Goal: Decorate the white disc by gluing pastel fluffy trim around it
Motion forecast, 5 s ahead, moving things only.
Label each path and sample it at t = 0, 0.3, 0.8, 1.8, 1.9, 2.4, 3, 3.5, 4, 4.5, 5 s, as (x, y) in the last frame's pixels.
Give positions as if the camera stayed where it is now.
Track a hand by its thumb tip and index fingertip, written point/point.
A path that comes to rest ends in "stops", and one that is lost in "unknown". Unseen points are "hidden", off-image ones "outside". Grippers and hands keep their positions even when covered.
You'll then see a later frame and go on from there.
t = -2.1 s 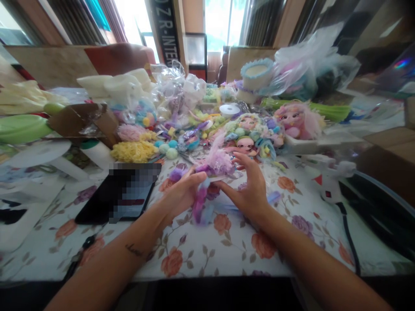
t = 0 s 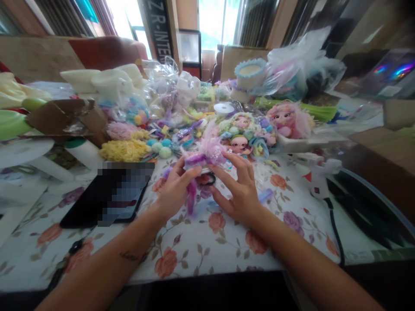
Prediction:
white hot glue gun: (318, 170) (318, 170) (319, 169) (246, 187) (247, 188) (245, 189) (249, 188) (245, 189) (245, 188) (248, 186) (249, 187)
right hand: (215, 186)/(208, 168) (224, 184)/(220, 164) (310, 183)/(316, 179) (233, 199)/(230, 209) (233, 200)/(231, 210) (231, 201)/(231, 216) (234, 200)/(235, 221) (232, 202)/(235, 222) (232, 202)/(234, 224) (233, 198)/(228, 205) (235, 200)/(232, 215)

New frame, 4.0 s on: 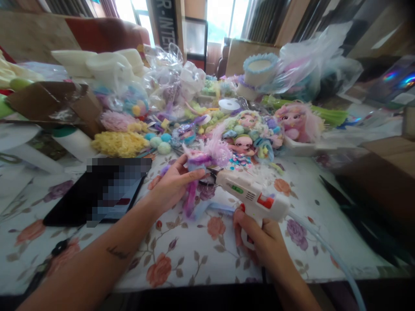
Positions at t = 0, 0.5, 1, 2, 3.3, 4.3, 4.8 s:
right hand: (235, 209)/(236, 232) (237, 204)/(231, 211) (238, 206)/(234, 223) (240, 206)/(237, 227) (234, 209)/(232, 218) (237, 207)/(235, 219) (238, 207)/(237, 224)

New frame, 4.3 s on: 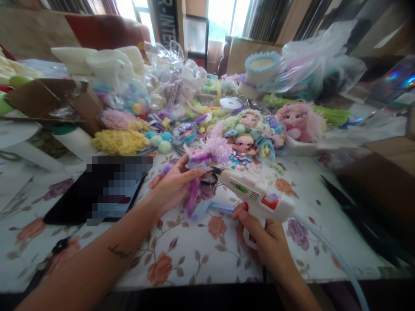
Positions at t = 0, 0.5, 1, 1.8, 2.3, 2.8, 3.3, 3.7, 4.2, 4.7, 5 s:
white disc with pink fluffy decoration: (208, 159) (208, 159) (208, 158) (207, 158) (208, 157) (209, 152) (207, 154) (211, 162) (220, 172) (223, 176) (222, 175)
pastel blue and purple fluffy trim: (191, 207) (190, 207) (191, 207) (191, 207) (191, 206) (195, 207) (194, 209) (194, 210) (201, 216) (205, 218) (204, 218)
white hot glue gun: (257, 198) (259, 198) (260, 198) (262, 195) (262, 194) (348, 191) (328, 177) (333, 180) stops
left hand: (206, 167)/(200, 155) (205, 167)/(199, 154) (205, 168)/(200, 154) (205, 167)/(199, 154) (205, 167)/(198, 155) (201, 162)/(197, 152) (202, 163)/(198, 148) (201, 164)/(201, 159) (209, 171)/(216, 174) (216, 174)/(218, 177) (216, 174)/(217, 177)
right hand: (238, 207)/(236, 219) (239, 207)/(238, 224) (240, 207)/(238, 223) (242, 205)/(241, 224) (240, 203)/(235, 210) (321, 193)/(314, 203) (317, 186)/(321, 193) (270, 196)/(261, 180) (246, 179)/(231, 171) (240, 179)/(229, 162) (240, 179)/(229, 163)

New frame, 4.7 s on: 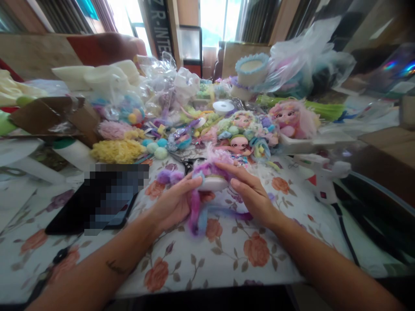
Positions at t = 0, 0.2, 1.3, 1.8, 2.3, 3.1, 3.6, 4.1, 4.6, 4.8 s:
white disc with pink fluffy decoration: (213, 178) (212, 177) (184, 156) (184, 156) (189, 158) (197, 164) (200, 171) stops
pastel blue and purple fluffy trim: (196, 221) (195, 221) (197, 203) (209, 187) (215, 185) (213, 183) (224, 195) (225, 199) (221, 201) (222, 202)
left hand: (205, 177)/(209, 179) (205, 177)/(208, 180) (194, 167)/(180, 158) (189, 162)/(180, 152) (192, 165)/(185, 158) (199, 175)/(194, 159) (201, 173)/(195, 166) (200, 172)/(196, 171) stops
right hand: (230, 180)/(217, 164) (229, 180)/(217, 165) (190, 184)/(199, 175) (201, 183)/(201, 174) (202, 183)/(203, 172) (209, 177)/(211, 186) (213, 168)/(224, 184) (215, 166)/(220, 180) stops

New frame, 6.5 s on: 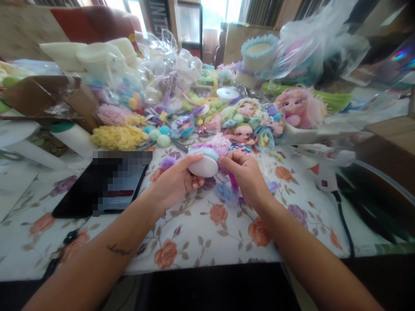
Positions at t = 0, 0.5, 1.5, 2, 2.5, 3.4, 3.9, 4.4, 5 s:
white disc with pink fluffy decoration: (205, 162) (206, 161) (209, 164) (210, 167) (208, 168) (211, 171) (214, 170) stops
pastel blue and purple fluffy trim: (228, 187) (227, 189) (228, 189) (228, 196) (227, 197) (230, 197) stops
left hand: (203, 155)/(208, 164) (202, 154)/(209, 161) (208, 158)/(208, 162) (209, 160)/(211, 166) (208, 159)/(211, 167) (214, 165)/(212, 168) (216, 166)/(215, 168) (218, 169)/(213, 167) (217, 173)/(212, 161)
right hand: (218, 156)/(228, 169) (219, 156)/(230, 172) (224, 158)/(220, 159) (224, 159)/(223, 163) (222, 160)/(220, 163) (219, 161)/(222, 167) (226, 154)/(226, 163) (216, 161)/(228, 166) (221, 159)/(230, 163)

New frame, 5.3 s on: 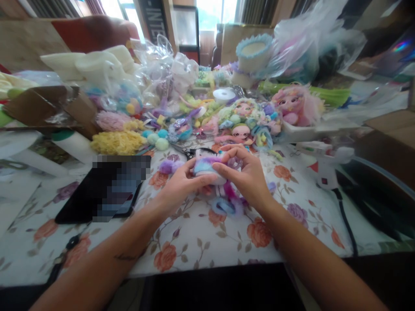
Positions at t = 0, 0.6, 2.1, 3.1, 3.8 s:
white disc with pink fluffy decoration: (211, 168) (211, 167) (225, 166) (237, 168) (225, 168)
pastel blue and purple fluffy trim: (227, 199) (227, 195) (224, 194) (221, 191) (231, 177)
left hand: (217, 176)/(212, 165) (216, 177)/(205, 160) (207, 175)/(217, 163) (212, 194)/(215, 161) (228, 211)/(238, 193)
right hand: (213, 164)/(223, 166) (213, 164)/(223, 163) (219, 185)/(230, 158) (224, 182)/(241, 165) (225, 180)/(231, 166)

